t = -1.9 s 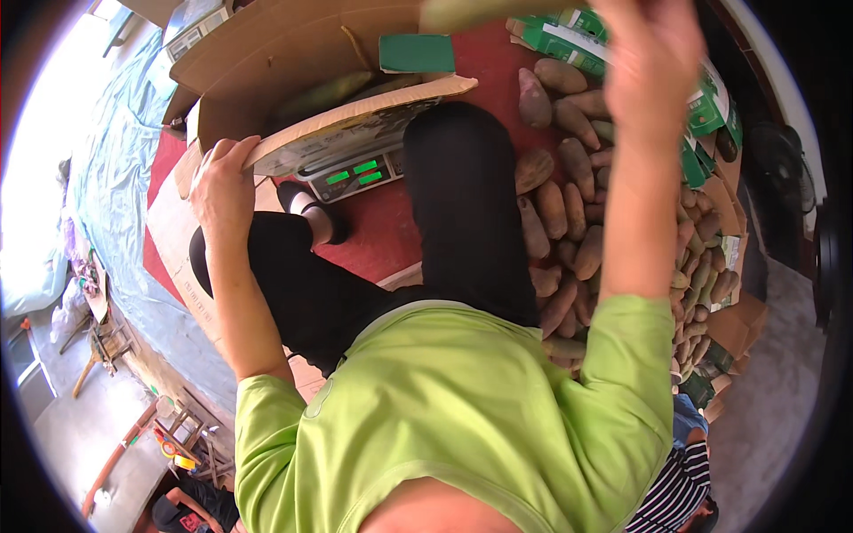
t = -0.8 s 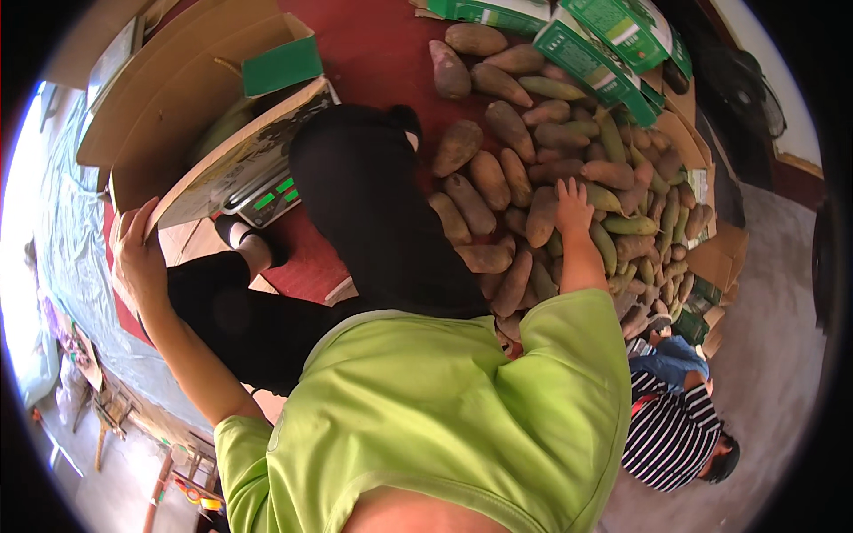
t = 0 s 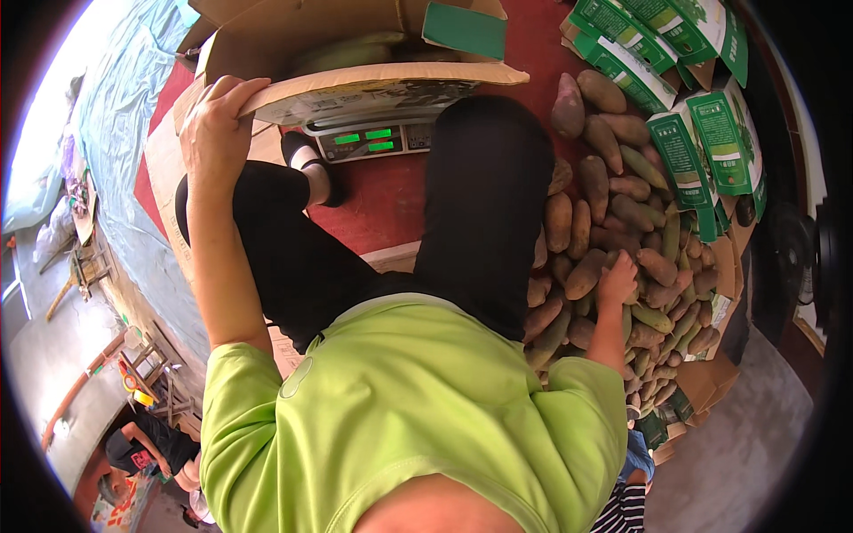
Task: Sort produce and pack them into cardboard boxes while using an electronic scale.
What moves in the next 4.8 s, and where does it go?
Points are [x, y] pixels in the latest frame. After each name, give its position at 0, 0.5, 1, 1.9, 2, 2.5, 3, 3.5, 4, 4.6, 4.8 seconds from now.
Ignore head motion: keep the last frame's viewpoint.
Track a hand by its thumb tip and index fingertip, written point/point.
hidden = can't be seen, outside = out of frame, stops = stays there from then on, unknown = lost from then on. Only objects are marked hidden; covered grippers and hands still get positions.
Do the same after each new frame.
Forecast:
open green-and-white cardboard box: [357, 64] [346, 56] [314, 47] [347, 41] [363, 38] [355, 40] [352, 49] [356, 55] stops
thick green radish: [616, 266] [663, 136] outside [396, 44] stops
long dark green radish: hidden hidden hidden hidden hidden hidden [592, 296] [589, 296] [627, 239] outside outside
left hand: [251, 103]/[265, 79] [252, 106]/[265, 82] [241, 106]/[265, 78] [236, 101]/[250, 80] [243, 96]/[257, 76] [236, 96]/[251, 77] [228, 108]/[251, 80] [246, 104]/[263, 79] [253, 105]/[266, 81] stops
right hand: [608, 271]/[620, 257] [695, 162]/[720, 152] outside [600, 276]/[606, 276] [592, 285]/[598, 287] [592, 298]/[611, 286] [595, 300]/[610, 285] [589, 305]/[600, 288] [623, 237]/[646, 221] unknown

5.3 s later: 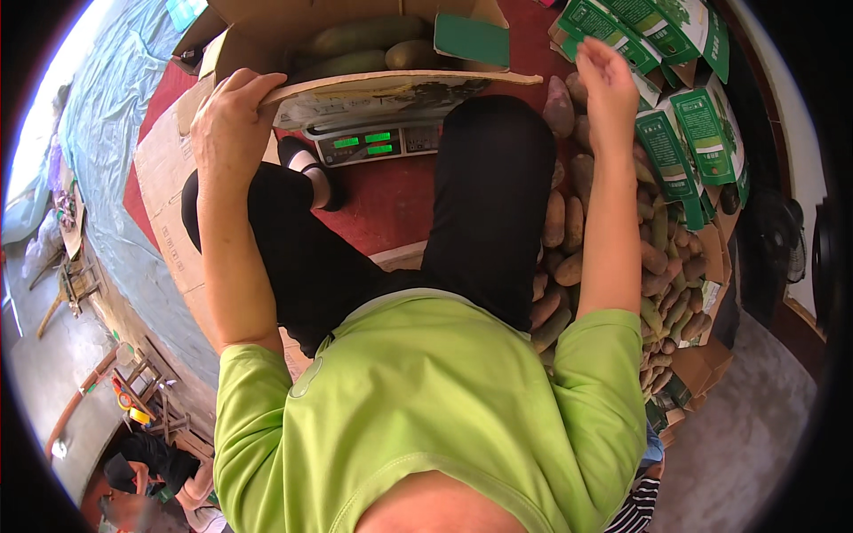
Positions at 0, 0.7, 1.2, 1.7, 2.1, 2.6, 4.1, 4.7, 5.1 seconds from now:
open green-and-white cardboard box: [363, 64] [374, 55] [362, 17] [352, 36] outside outside [168, 279] stops
left hand: [269, 99]/[280, 76] [271, 95]/[279, 75] [270, 103]/[275, 86] [163, 127]/[178, 121] [246, 95]/[238, 71] [172, 136]/[166, 136] [199, 148]/[203, 136] [375, 121]/[379, 107] [364, 125]/[366, 112]
right hand: [579, 54]/[585, 41] [562, 121]/[563, 112] [537, 29]/[535, 25] [499, 35]/[492, 42] outside outside outside [617, 168]/[614, 167] [656, 185]/[657, 184]

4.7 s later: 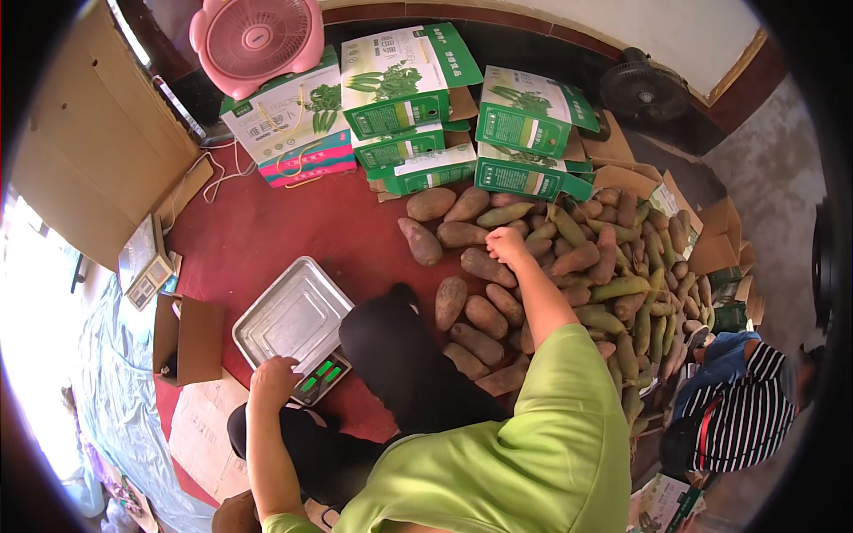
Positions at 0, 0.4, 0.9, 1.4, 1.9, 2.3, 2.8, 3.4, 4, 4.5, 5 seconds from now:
green-and-white radish gift box: [529, 113] [529, 113] [539, 112] [531, 118] [535, 156] [528, 177] [274, 176] [236, 323] [262, 318] stops
left hand: [300, 372]/[297, 361] [300, 375]/[296, 365] [293, 385]/[290, 374] [294, 390]/[290, 380] [296, 380]/[292, 367] [286, 375]/[282, 361] [226, 370]/[199, 345] [217, 387]/[207, 377] [232, 376]/[229, 368] [219, 383]/[213, 377] [217, 386]/[211, 381]
right hand: [488, 239]/[486, 241] [530, 211]/[530, 208] [558, 156]/[575, 155] [556, 145]/[558, 149] [580, 196]/[580, 192] [620, 204]/[615, 199] [337, 245]/[329, 235] [310, 288]/[314, 290] [373, 281]/[368, 271] [491, 337]/[489, 331] [549, 335]/[555, 307]

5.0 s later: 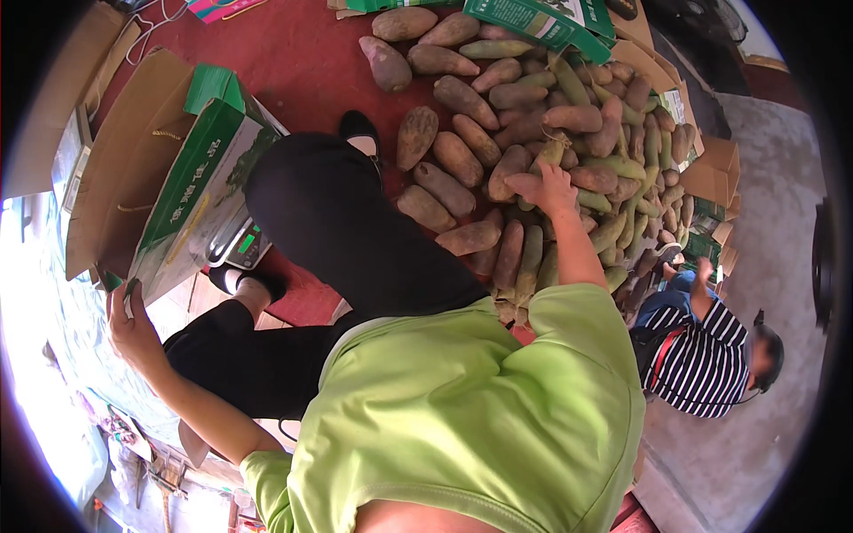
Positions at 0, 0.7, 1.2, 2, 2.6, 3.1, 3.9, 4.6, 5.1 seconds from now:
green-and-white radish gift box: [173, 180] [161, 188] [155, 205] [146, 195] [169, 180] [171, 177] [162, 172] [168, 146] [168, 183]
reddish-brown root vegetable: [536, 189] [503, 172] [158, 77] hidden hidden hidden hidden hidden hidden
yellow-green radish: [549, 156] [549, 156] [549, 156] [549, 156] [549, 156] [544, 181] outside hidden hidden
right hand: [529, 194]/[541, 164] [498, 176]/[510, 142] [207, 55]/outside [172, 157]/[163, 133] [535, 165]/[552, 160] [528, 176]/[555, 175] [335, 31]/outside [131, 222]/[128, 198] [544, 204]/[550, 196]

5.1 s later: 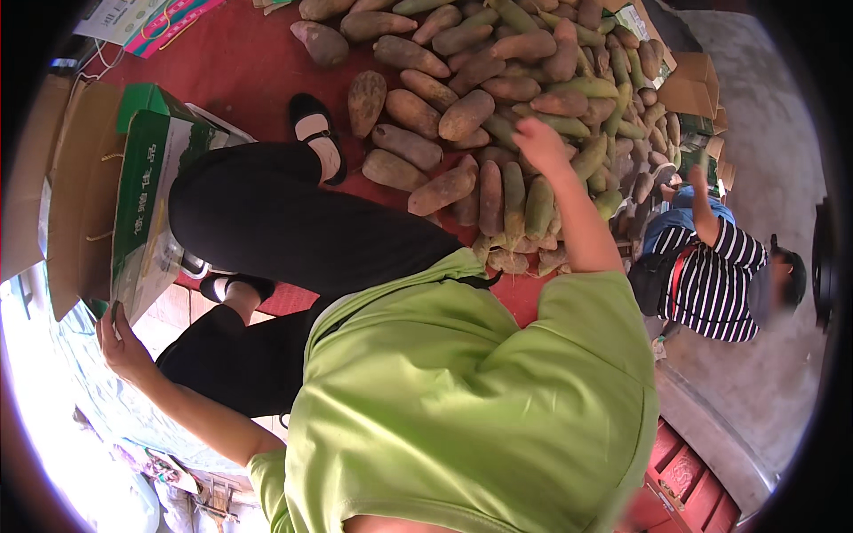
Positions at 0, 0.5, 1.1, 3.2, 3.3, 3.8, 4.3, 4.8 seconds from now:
green-and-white radish gift box: [133, 207] [132, 205] [111, 226] [129, 215] [131, 218] [123, 229] [116, 241] [120, 221]
long pale green radish: [538, 208] [535, 198] [325, 111] hidden hidden hidden hidden hidden
slender green radish: [513, 203] [513, 203] [513, 203] [503, 213] [492, 198] [464, 185] [45, 252] hidden
right hand: [511, 135]/[516, 126] [524, 191]/[540, 195] [396, 108]/[398, 78] [492, 179]/[496, 181] [492, 181]/[495, 186] [471, 172]/[470, 167] [88, 181]/[59, 158] [159, 144]/[146, 137]

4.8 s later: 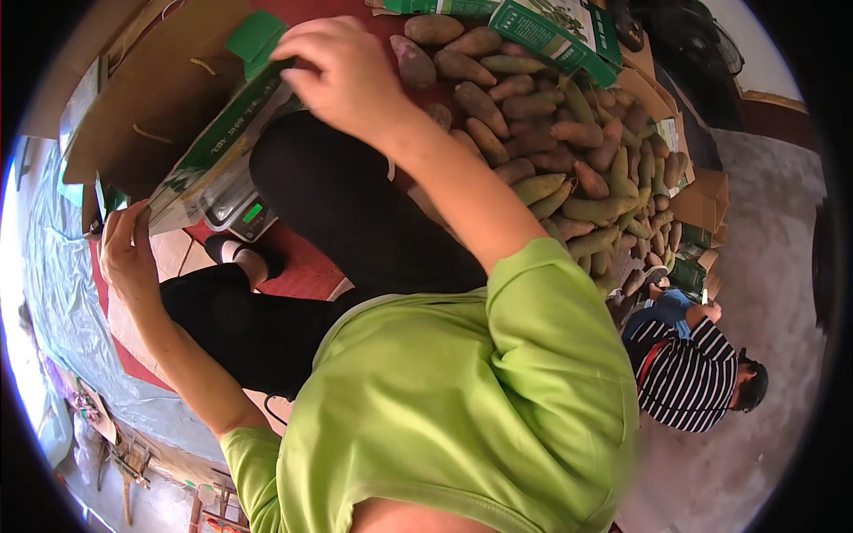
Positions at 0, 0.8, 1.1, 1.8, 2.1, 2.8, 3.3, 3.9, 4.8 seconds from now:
green-and-white radish gift box: [187, 127] [188, 126] [180, 128] [162, 134] [164, 139] [189, 129] [196, 122] [184, 130] [174, 135]
curved green radish: [537, 188] [537, 188] [494, 179] outside [152, 90] hidden hidden hidden [181, 130]
tapered green radish: hidden hidden hidden [510, 204] [510, 204] [510, 204] [510, 204] [510, 204] [485, 164]
right hand: [289, 73]/[282, 58] [490, 216]/[491, 213] [493, 204]/[481, 188] unknown

